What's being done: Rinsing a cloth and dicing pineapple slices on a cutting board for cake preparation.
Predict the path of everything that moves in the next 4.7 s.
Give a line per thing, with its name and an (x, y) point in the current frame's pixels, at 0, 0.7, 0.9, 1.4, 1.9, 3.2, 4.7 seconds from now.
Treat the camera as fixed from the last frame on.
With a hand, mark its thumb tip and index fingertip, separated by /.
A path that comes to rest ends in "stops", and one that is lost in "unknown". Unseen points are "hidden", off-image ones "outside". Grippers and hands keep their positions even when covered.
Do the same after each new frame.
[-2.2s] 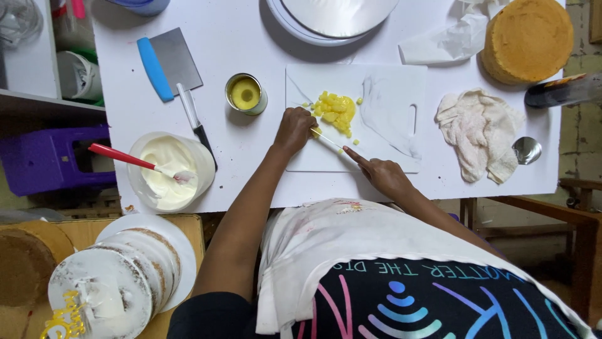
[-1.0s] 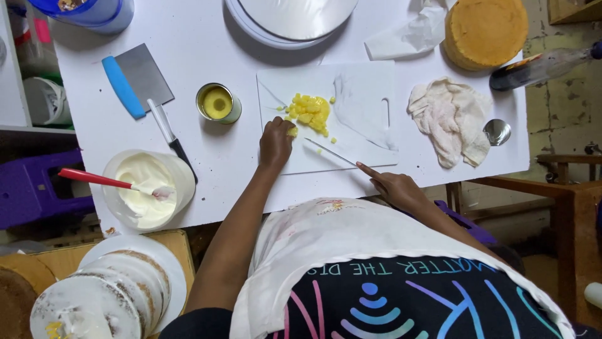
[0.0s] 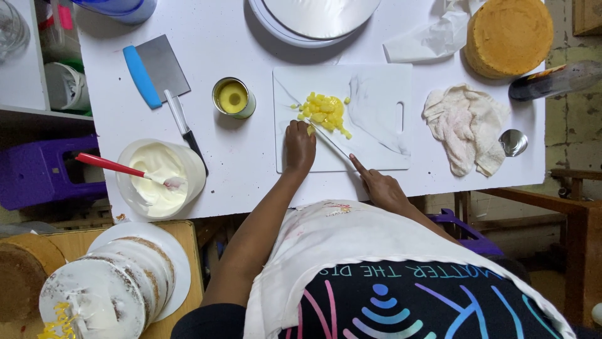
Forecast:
long serrated knife with black handle: (343, 156) (334, 148) (340, 150) (341, 152) (337, 146) (336, 153) (340, 154)
left hand: (310, 135)/(306, 128) (312, 133)/(306, 127) (311, 135)/(306, 128) (308, 136)/(302, 131) (306, 132)/(301, 127) (304, 137)/(297, 131) (300, 137)/(294, 133)
right hand: (364, 179)/(352, 157) (355, 175)/(344, 151) (363, 176)/(350, 152) (362, 174)/(348, 152) (360, 167)/(345, 146) (357, 175)/(343, 154) (362, 177)/(347, 154)

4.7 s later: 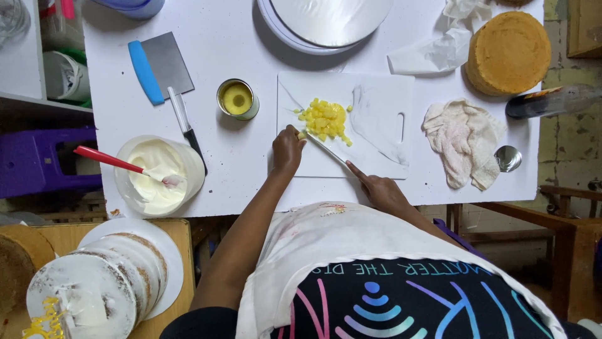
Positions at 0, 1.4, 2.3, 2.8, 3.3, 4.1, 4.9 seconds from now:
left hand: (302, 142)/(297, 138) (318, 131)/(314, 120) (304, 141)/(305, 125) (303, 146)/(307, 134) (307, 145)/(307, 140) (309, 144)/(306, 138) (302, 137)/(301, 135)

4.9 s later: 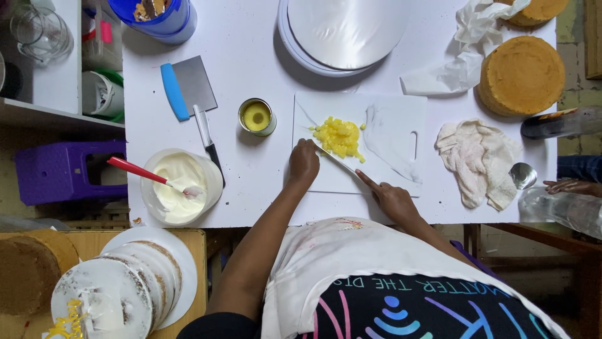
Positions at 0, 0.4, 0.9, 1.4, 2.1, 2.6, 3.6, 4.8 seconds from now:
long serrated knife with black handle: (351, 170) (359, 181) (350, 182) (349, 168) (356, 171) (337, 168) (352, 169) (351, 167)
left hand: (314, 153)/(314, 151) (354, 134)/(361, 125) (343, 137)/(345, 131) (312, 158)/(304, 145) (312, 159)/(314, 136) (318, 158)/(318, 151) (321, 156)/(319, 148) (320, 157)/(317, 153)
right hand: (375, 192)/(359, 172) (377, 201)/(364, 180) (366, 202)/(351, 181) (368, 188)/(356, 168) (381, 191)/(366, 173) (358, 183)/(342, 166) (374, 191)/(361, 172) (371, 188)/(357, 169)

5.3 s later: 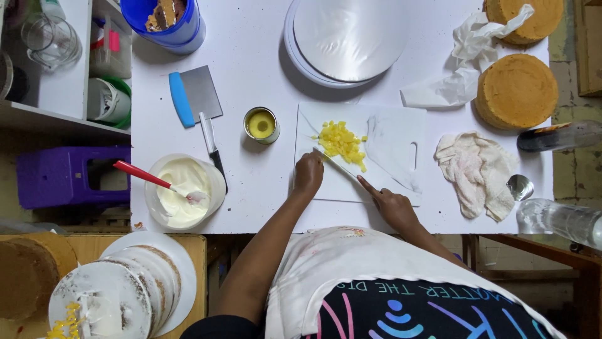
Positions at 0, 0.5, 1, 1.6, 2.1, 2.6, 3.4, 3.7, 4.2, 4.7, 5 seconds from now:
long serrated knife with black handle: (353, 177) (357, 183) (356, 189) (356, 188) (362, 174) (363, 175) (368, 179) (368, 178) (370, 177) (360, 168) (352, 164)
left hand: (318, 165)/(318, 164) (319, 155)/(317, 145) (326, 153)/(328, 140) (344, 148)/(347, 142) (327, 150)/(328, 141) (317, 160)/(315, 146) (317, 154)/(317, 149) (322, 157)/(320, 147) (320, 156)/(323, 149) (323, 149)/(327, 148) (324, 147)/(327, 149)
right hand: (375, 198)/(360, 179) (375, 207)/(364, 186) (374, 207)/(360, 187) (375, 206)/(361, 185) (382, 195)/(370, 175) (386, 196)/(374, 178) (389, 197)/(377, 180) (389, 196)/(377, 179) (395, 195)/(382, 180) (384, 185)/(369, 171) (372, 180)/(357, 164)

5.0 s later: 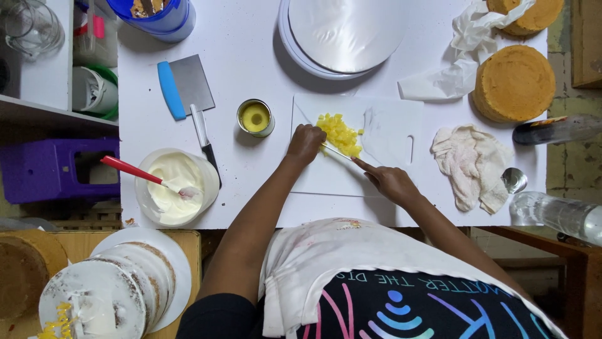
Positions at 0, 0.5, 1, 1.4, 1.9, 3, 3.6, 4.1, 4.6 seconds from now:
long serrated knife with black handle: (348, 158) (353, 161) (367, 165) (356, 172) (359, 163) (346, 168) (352, 172) (360, 172) (356, 166)
left hand: (319, 140)/(323, 142) (320, 142)/(322, 143) (323, 150)/(321, 142) (325, 149)/(321, 145) (321, 148)/(319, 142) (319, 150)/(317, 149) (318, 151)/(316, 149) (310, 140)/(303, 130) (268, 138)/(259, 125)
right hand: (368, 174)/(353, 158) (375, 178)/(360, 161) (388, 191)/(376, 171) (371, 196)/(360, 174) (380, 188)/(366, 167) (363, 190)/(352, 168) (370, 196)/(359, 173) (378, 196)/(367, 175) (374, 189)/(363, 168)

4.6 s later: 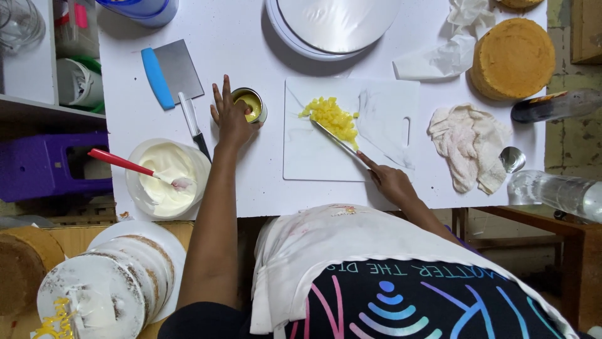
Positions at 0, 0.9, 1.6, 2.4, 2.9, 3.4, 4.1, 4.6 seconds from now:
long serrated knife with black handle: (351, 151) (357, 153) (376, 146) (367, 154) (387, 145) (407, 147) (380, 110) (381, 114)
whole pineapple ring: (249, 107) (248, 104) (238, 100) (257, 100) (327, 145) (313, 143) stops
left hand: (260, 125)/(250, 112) (261, 117)/(246, 106) (240, 105)/(234, 102) (261, 105)/(253, 105) (339, 150)/(330, 138) (352, 116)/(357, 109) (367, 137)/(361, 119) (369, 140)/(362, 118)
right hand: (370, 174)/(358, 153) (379, 174)/(367, 154) (393, 168)/(387, 152) (387, 176)/(379, 158) (401, 176)/(398, 156) (412, 175)/(406, 168) (379, 136)/(381, 139) (375, 138)/(378, 148)

